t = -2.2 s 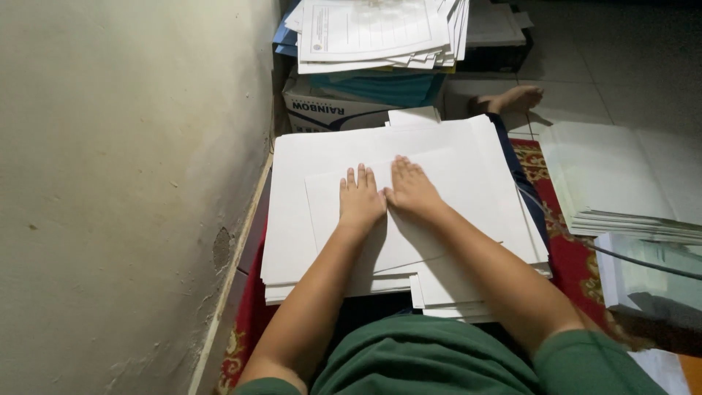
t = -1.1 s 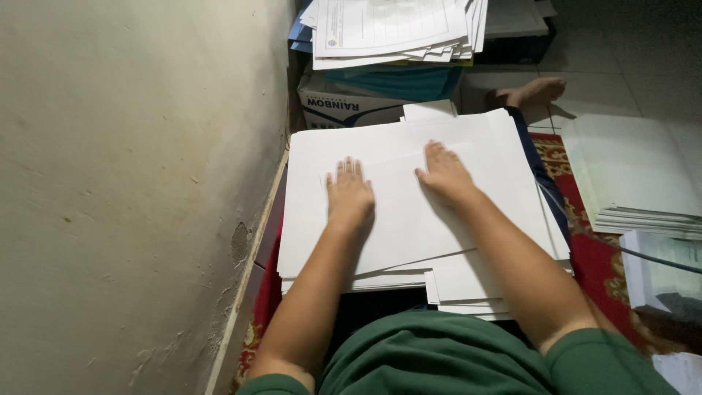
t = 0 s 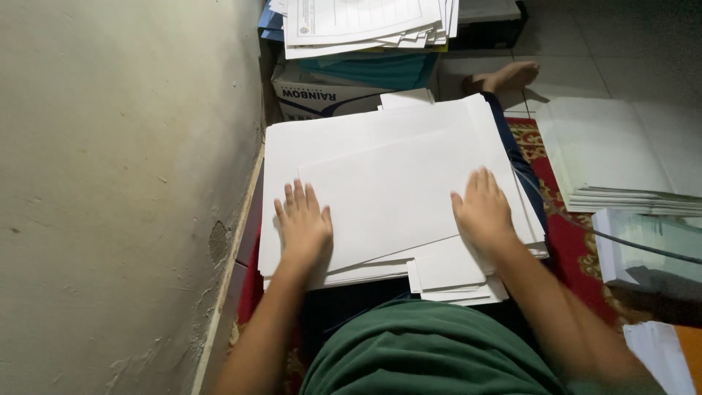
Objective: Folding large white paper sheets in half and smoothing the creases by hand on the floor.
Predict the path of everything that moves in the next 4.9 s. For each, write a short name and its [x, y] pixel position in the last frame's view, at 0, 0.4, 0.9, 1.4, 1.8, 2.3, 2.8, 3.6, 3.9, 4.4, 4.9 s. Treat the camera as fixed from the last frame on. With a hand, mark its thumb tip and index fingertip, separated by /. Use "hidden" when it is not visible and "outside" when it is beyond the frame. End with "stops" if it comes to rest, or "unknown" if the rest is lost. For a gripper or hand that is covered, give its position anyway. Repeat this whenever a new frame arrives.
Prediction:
white printed paper folder: [384, 200] [387, 200] [392, 162] [372, 131] [391, 132] [406, 149] [355, 172] [350, 17] stops
white printed paper folder: [373, 129] [373, 129] [373, 129] [373, 129] [373, 129] [373, 129] [373, 129] [373, 129] [373, 129] [373, 129] [389, 180]
left hand: [329, 212]/[309, 189] [347, 234]/[326, 211] [377, 222]/[387, 184] [361, 195]/[379, 189] [380, 188]/[392, 205] [352, 197]/[357, 219] [325, 196]/[348, 209] [357, 199]/[366, 190] [393, 228]/[398, 211] [414, 283]/[416, 218] [418, 271]/[412, 213]
right hand: [451, 196]/[475, 177] [469, 194]/[487, 183] [498, 156]/[471, 160] [457, 200]/[464, 178] [461, 216]/[467, 188] [481, 188]/[494, 162] [453, 217]/[449, 187] [457, 119]/[451, 106] [452, 243]/[449, 220] [448, 291]/[445, 240] [449, 223]/[445, 222]

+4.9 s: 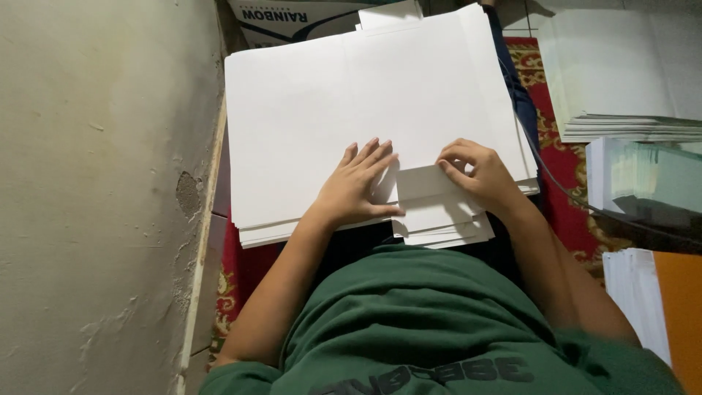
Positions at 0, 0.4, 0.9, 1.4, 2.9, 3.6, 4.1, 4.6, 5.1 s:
white printed paper folder: [371, 118] [374, 118] [371, 115] [371, 116] [267, 81] [300, 131] [294, 126] [287, 125] [280, 125]
left hand: [404, 219]/[397, 156] [399, 192]/[400, 152] [385, 182]/[394, 148] [376, 171]/[378, 139] [366, 176]/[378, 159] [385, 198]/[399, 171] [386, 202]/[406, 175] stops
right hand: [438, 165]/[434, 165] [405, 179]/[406, 144] [403, 181]/[411, 136] [408, 164]/[413, 124] [429, 174]/[408, 147] [450, 148]/[459, 121] [407, 145]/[405, 116] [401, 116]/[409, 87] [400, 133]/[410, 103]

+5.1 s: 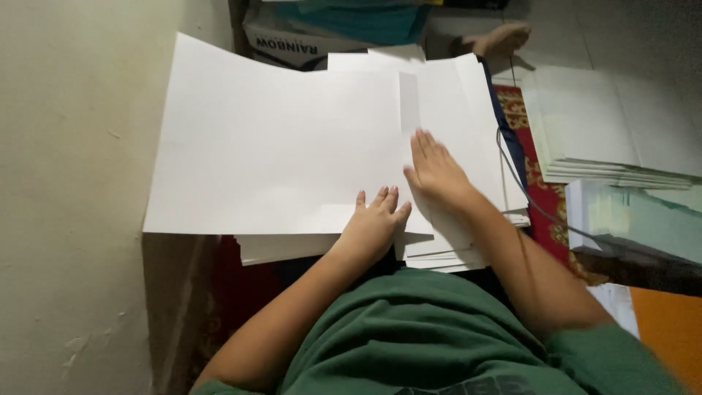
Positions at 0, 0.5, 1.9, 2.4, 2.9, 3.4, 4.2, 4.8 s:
white printed paper folder: [287, 150] [296, 150] [375, 169] [375, 166] [376, 165] [379, 168] stops
left hand: [389, 229]/[409, 208] [396, 224]/[410, 204] [349, 154]/[323, 130] [335, 149]/[329, 128] [355, 148]/[341, 127] [323, 142]/[306, 124] [358, 137]/[356, 115] [358, 190]/[349, 163]
right hand: [405, 166]/[414, 139] [409, 143]/[413, 117] [426, 179]/[432, 160] [372, 144]/[380, 119] [428, 164]/[444, 135] [416, 134]/[429, 105] [389, 137]/[396, 109] [447, 182]/[459, 155]

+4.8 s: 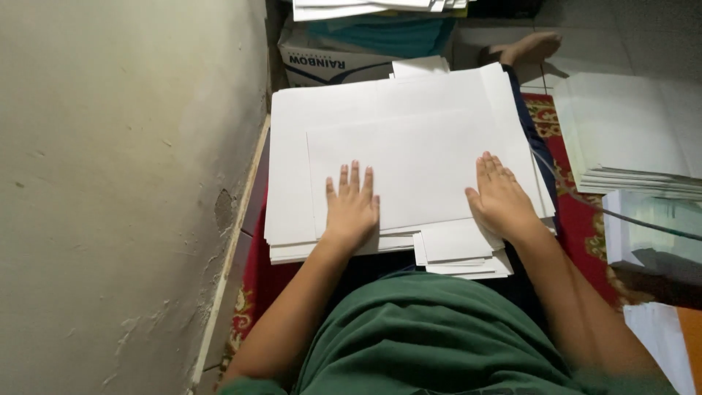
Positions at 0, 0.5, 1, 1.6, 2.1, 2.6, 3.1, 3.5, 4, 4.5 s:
white printed paper folder: [395, 176] [392, 173] [401, 173] [409, 173] [321, 80] [393, 132] outside stops
white printed paper folder: [384, 101] [384, 101] [384, 101] [384, 101] [384, 101] [384, 101] [384, 101] [384, 101] [384, 101] [403, 155]
left hand: [377, 194]/[369, 168] [378, 138]/[376, 119] [347, 165]/[338, 142] [402, 235]/[384, 186] [322, 175]/[333, 163] [335, 186]/[361, 175] [350, 179]/[374, 175] [392, 200]/[398, 189] [424, 251]/[418, 198] [424, 248]/[416, 196]
right hand: [465, 187]/[479, 161] [402, 139]/[427, 116] [452, 169]/[475, 144] [490, 176]/[495, 151] [462, 170]/[462, 147] [471, 195]/[479, 165] outside [462, 178]/[455, 161] [458, 270]/[453, 214] [452, 200]/[450, 184]

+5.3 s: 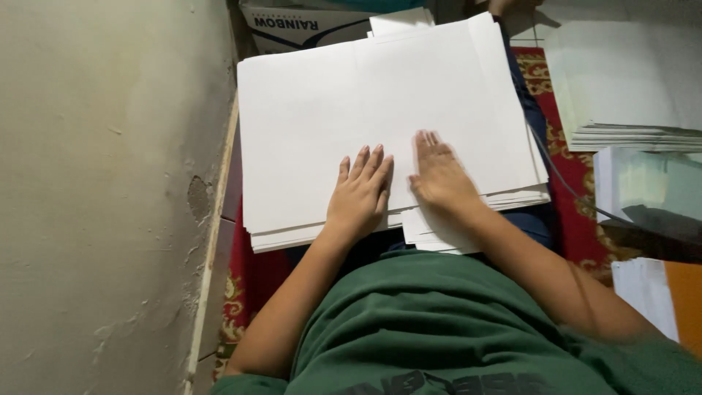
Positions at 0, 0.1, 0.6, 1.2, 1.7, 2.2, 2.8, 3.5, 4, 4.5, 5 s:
white printed paper folder: [384, 126] [384, 123] [381, 124] [379, 126] [332, 118] [331, 133] [313, 135] [313, 129] stops
left hand: [386, 191]/[392, 158] [386, 192]/[392, 158] [386, 187]/[388, 156] [420, 203]/[430, 177] [384, 197]/[402, 176] [390, 202]/[404, 179] [395, 204]/[410, 183] [397, 210]/[422, 188] stops
right hand: [408, 182]/[416, 141] [425, 176]/[437, 135] [438, 170]/[449, 133] [454, 170]/[452, 145] [451, 181]/[438, 174] [484, 172]/[480, 144] [427, 152]/[431, 123] [424, 138]/[434, 108] [417, 121]/[434, 93] [415, 146]/[430, 112] [415, 135]/[433, 106]

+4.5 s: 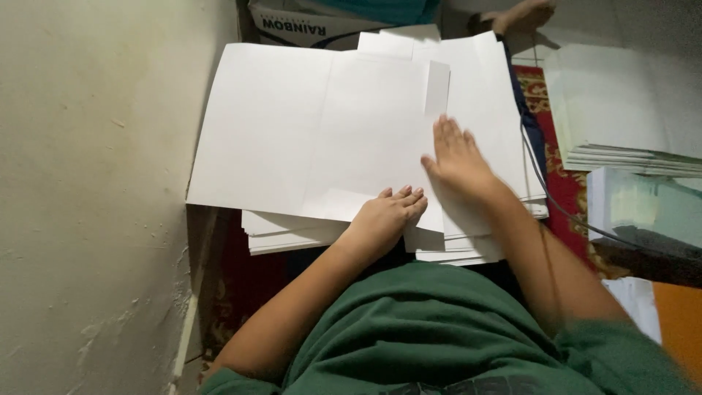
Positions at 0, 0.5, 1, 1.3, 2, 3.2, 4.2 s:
white printed paper folder: [318, 132] [318, 130] [324, 131] [364, 140] [378, 130] [384, 156] [387, 160]
left hand: [400, 217]/[425, 198] [399, 215]/[425, 196] [399, 213]/[430, 195] [401, 213]/[442, 197] [293, 130]/[287, 117] [371, 156]/[349, 127] [379, 149]/[356, 127]
right hand: [421, 156]/[437, 124] [421, 146]/[440, 119] [442, 93]/[450, 77] [503, 102]/[494, 101] [486, 118]/[488, 96] [445, 152]/[456, 126] [394, 158]/[395, 126]

